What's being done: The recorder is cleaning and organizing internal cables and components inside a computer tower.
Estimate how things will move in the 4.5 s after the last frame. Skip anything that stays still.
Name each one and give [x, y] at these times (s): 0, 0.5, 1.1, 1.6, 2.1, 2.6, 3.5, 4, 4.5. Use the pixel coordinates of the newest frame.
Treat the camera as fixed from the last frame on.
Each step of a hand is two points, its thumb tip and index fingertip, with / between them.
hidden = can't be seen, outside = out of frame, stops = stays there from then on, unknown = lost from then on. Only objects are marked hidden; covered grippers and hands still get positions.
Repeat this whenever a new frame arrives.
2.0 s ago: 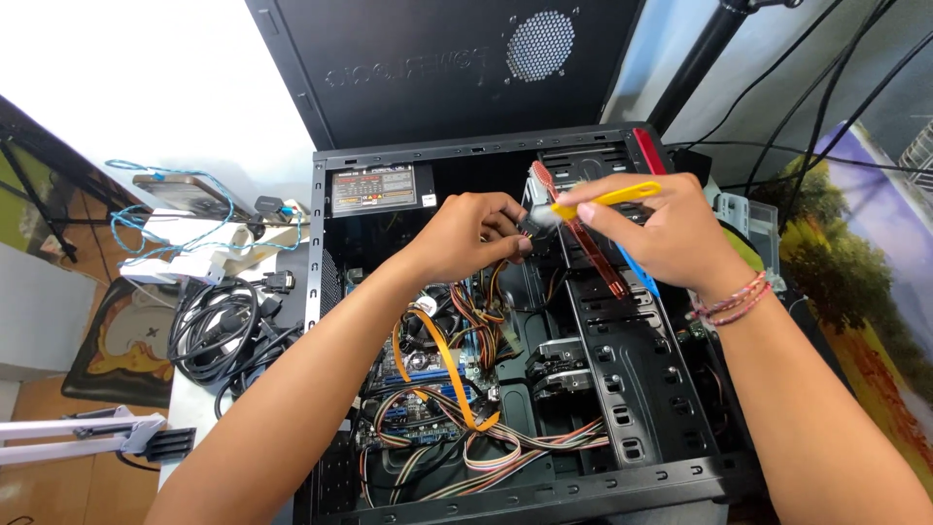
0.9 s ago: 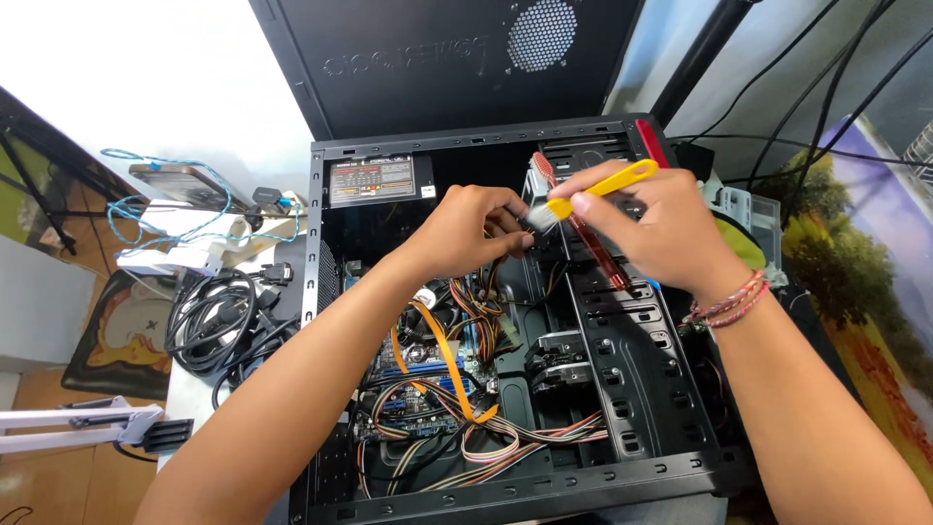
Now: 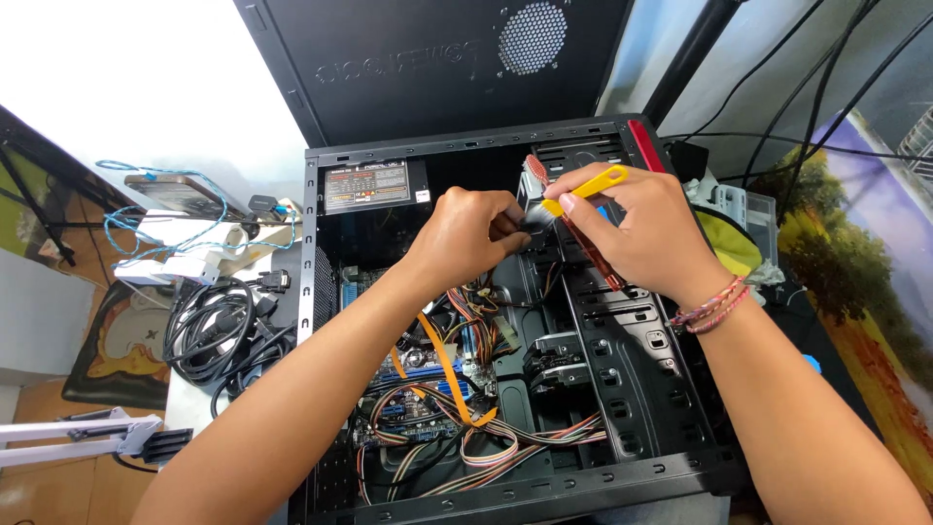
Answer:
yellow-handled brush: [576, 194] [578, 194] [583, 195] [583, 197] [590, 194] [587, 194] [581, 197] [619, 160] [575, 229]
multicolored power cable with connectors: [513, 229] [513, 226] [512, 228] [511, 227] [517, 222] [516, 221] [515, 221] [522, 229] [531, 242]
left hand: [521, 241]/[517, 221] [525, 239]/[516, 220] [525, 242]/[515, 225] [524, 241]/[516, 229] [527, 244]/[516, 219] [520, 238]/[524, 218] [513, 221]/[528, 198] [526, 230]/[544, 200] [537, 235]/[554, 216]
right hand: [567, 201]/[558, 195] [570, 201]/[560, 189] [570, 202]/[561, 192] [569, 206]/[558, 194] [578, 202]/[564, 187] [574, 203]/[561, 192] [570, 207]/[559, 193] [601, 163]/[586, 179] [556, 239]/[550, 221]

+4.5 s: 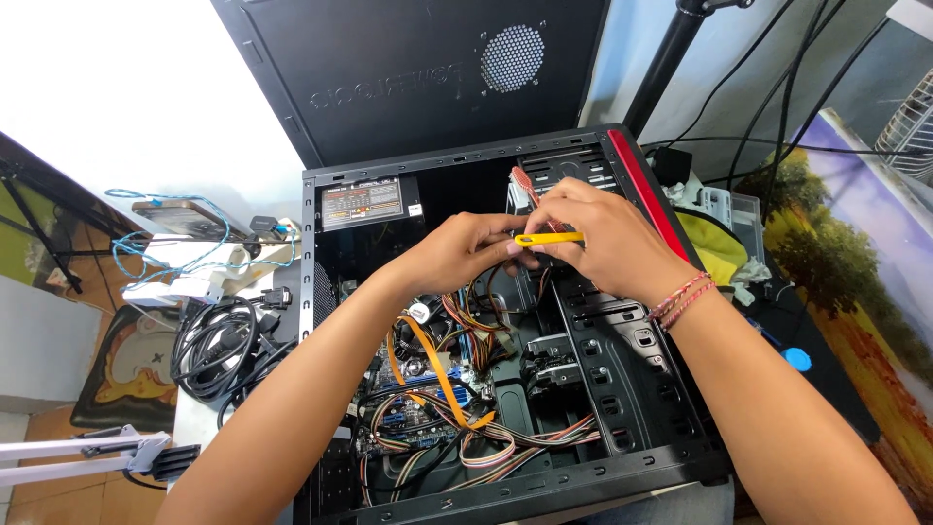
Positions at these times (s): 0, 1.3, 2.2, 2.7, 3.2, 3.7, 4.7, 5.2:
yellow-handled brush: [557, 238] [566, 214] [570, 214] [568, 215] [571, 219] [572, 215] stops
multicolored power cable with connectors: [516, 252] [502, 247] [502, 244] [499, 244] [501, 242] [500, 240] [507, 236] [508, 234]
left hand: [522, 245]/[539, 226] [508, 236]/[515, 245] [507, 234]/[512, 244] [504, 232]/[506, 242] [506, 231]/[504, 242] [506, 228]/[505, 241] [507, 237]/[508, 237] [507, 237]/[511, 237]
right hand: [539, 249]/[533, 231] [540, 225]/[529, 205] [542, 224]/[532, 207] [541, 226]/[529, 210] [545, 228]/[531, 217] [544, 226]/[534, 210] [550, 210]/[540, 207] [548, 216]/[539, 218]

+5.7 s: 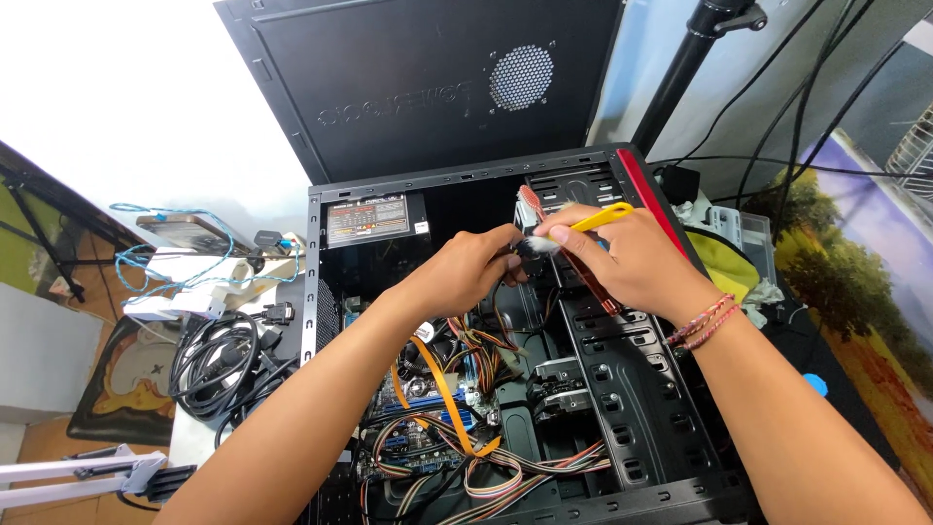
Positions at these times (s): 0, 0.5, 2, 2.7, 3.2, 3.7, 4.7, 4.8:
yellow-handled brush: [580, 226] [577, 229] [592, 214] [581, 230] [574, 238] [572, 247] [589, 230] [580, 235]
right hand: [559, 231]/[546, 230] [558, 235]/[547, 235] [561, 222]/[544, 218] [555, 237]/[545, 222] [548, 248]/[536, 229] [544, 255]/[527, 240] [556, 236]/[547, 218] [552, 244]/[543, 230]

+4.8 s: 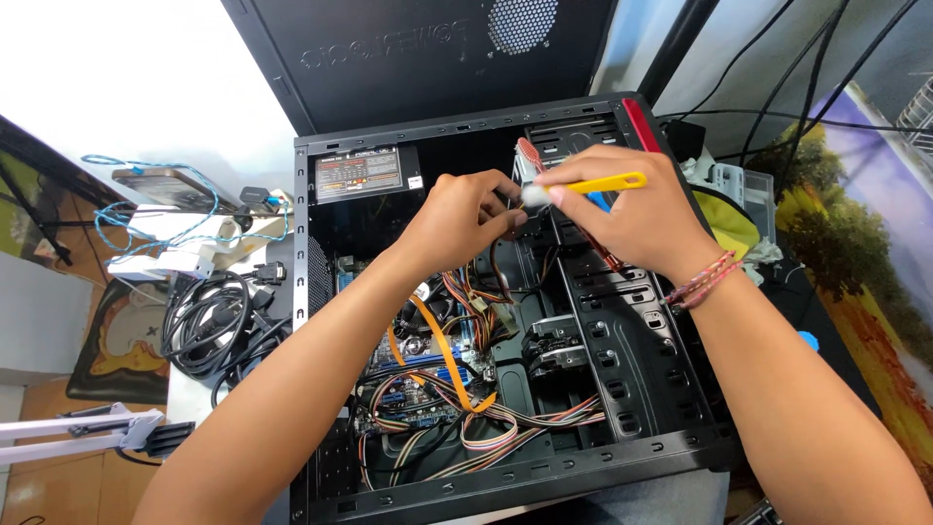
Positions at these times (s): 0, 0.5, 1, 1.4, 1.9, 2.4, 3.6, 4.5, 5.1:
yellow-handled brush: [583, 187] [586, 185] [584, 185] [596, 177] [597, 177] [593, 185] [594, 166] [594, 170] [636, 131]
left hand: [522, 219]/[513, 205] [525, 224]/[515, 201] [525, 220]/[514, 200] [521, 218]/[507, 195] [511, 211]/[504, 189] [509, 211]/[505, 191] [510, 218]/[514, 205] [520, 217]/[514, 203] [529, 200]/[510, 178]
right hand: [553, 197]/[543, 182] [556, 193]/[547, 180] [553, 192]/[542, 179] [560, 184]/[548, 170] [563, 183]/[554, 172] [563, 194]/[549, 183] [563, 176]/[564, 176] [563, 181]/[562, 179] [613, 134]/[604, 160]

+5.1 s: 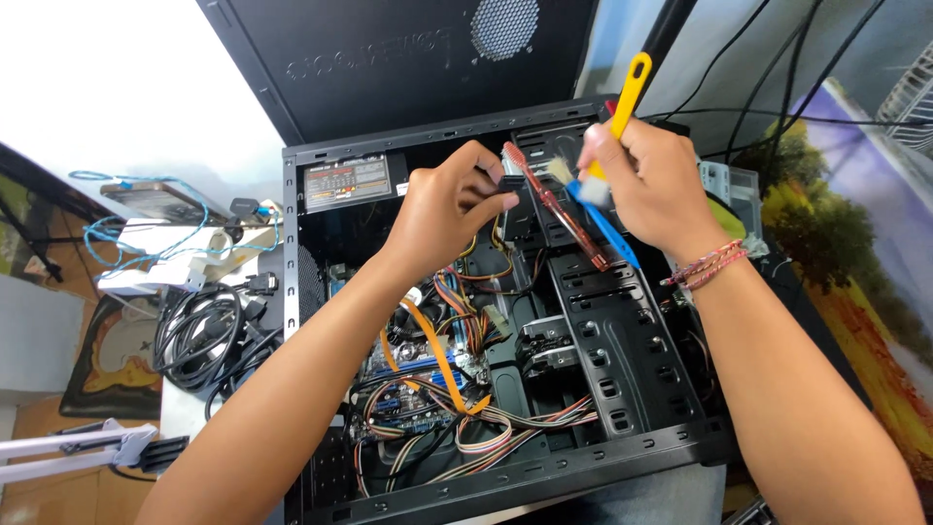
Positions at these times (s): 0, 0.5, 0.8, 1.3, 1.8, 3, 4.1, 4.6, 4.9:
yellow-handled brush: [617, 128] [613, 171] [601, 165] [586, 170] stops
blue-handled brush: [599, 219] [599, 219] [599, 219] [574, 185] [552, 156] [550, 177] [585, 185] [560, 166] [589, 227]
red toothbrush: [555, 209] [555, 209] [555, 209] [555, 209] [555, 209] [555, 209] [555, 209] [536, 184] [548, 181]
multicolored power cable with connectors: [481, 197] [493, 201] [493, 204] [496, 204] [495, 193] [499, 199] [495, 188] stops
left hand: [514, 200]/[495, 179] [510, 197]/[503, 175] [512, 202]/[509, 186] [503, 217]/[512, 174] [497, 205]/[515, 157] [495, 206]/[515, 138] [492, 191]/[487, 198] [495, 192]/[489, 201] [488, 186]/[486, 196]
right hand: [594, 132]/[586, 158] [590, 191]/[599, 173] [585, 187]/[598, 169] [571, 194]/[589, 190] [545, 174]/[551, 154] [536, 193]/[532, 156] [568, 196]/[586, 170] [538, 204]/[561, 204] [548, 174]/[552, 178]

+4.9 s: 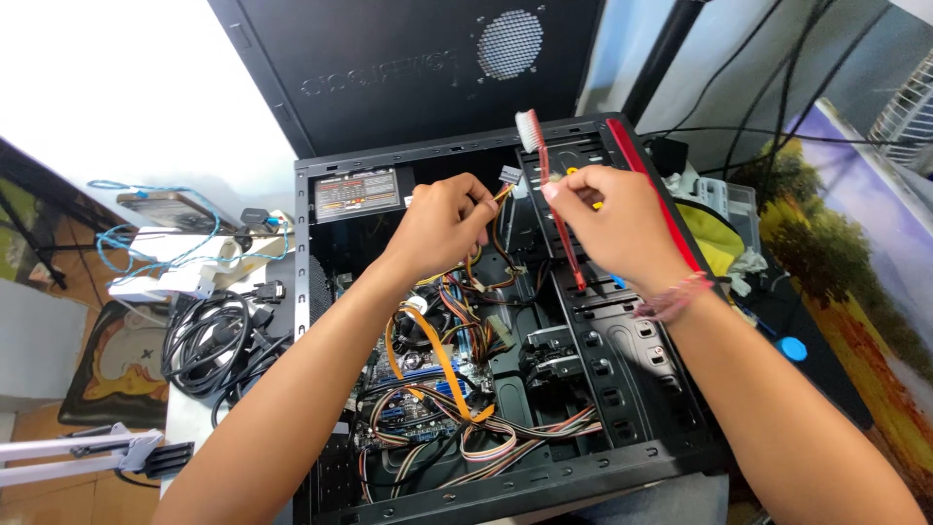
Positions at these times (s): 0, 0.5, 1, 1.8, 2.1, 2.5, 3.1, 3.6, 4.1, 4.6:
red toothbrush: [551, 200] [536, 193] [534, 197] [540, 195] [542, 198] [547, 194] [547, 197] [549, 194] [561, 167] [529, 206]
left hand: [492, 203]/[490, 212] [485, 195]/[484, 204] [491, 197]/[482, 216] [492, 200]/[496, 229] [492, 205]/[511, 236] [499, 200]/[506, 225] [506, 203]/[503, 232] [508, 203]/[503, 231] [509, 202]/[488, 215] [499, 194]/[500, 186]
right hand: [551, 192]/[554, 195] [560, 204]/[559, 187] [550, 207]/[555, 200] [552, 205]/[561, 199] [554, 209]/[562, 204] [559, 203]/[570, 201] [563, 206]/[576, 204] [562, 202]/[571, 203] [547, 212]/[561, 198] [527, 222]/[522, 200]

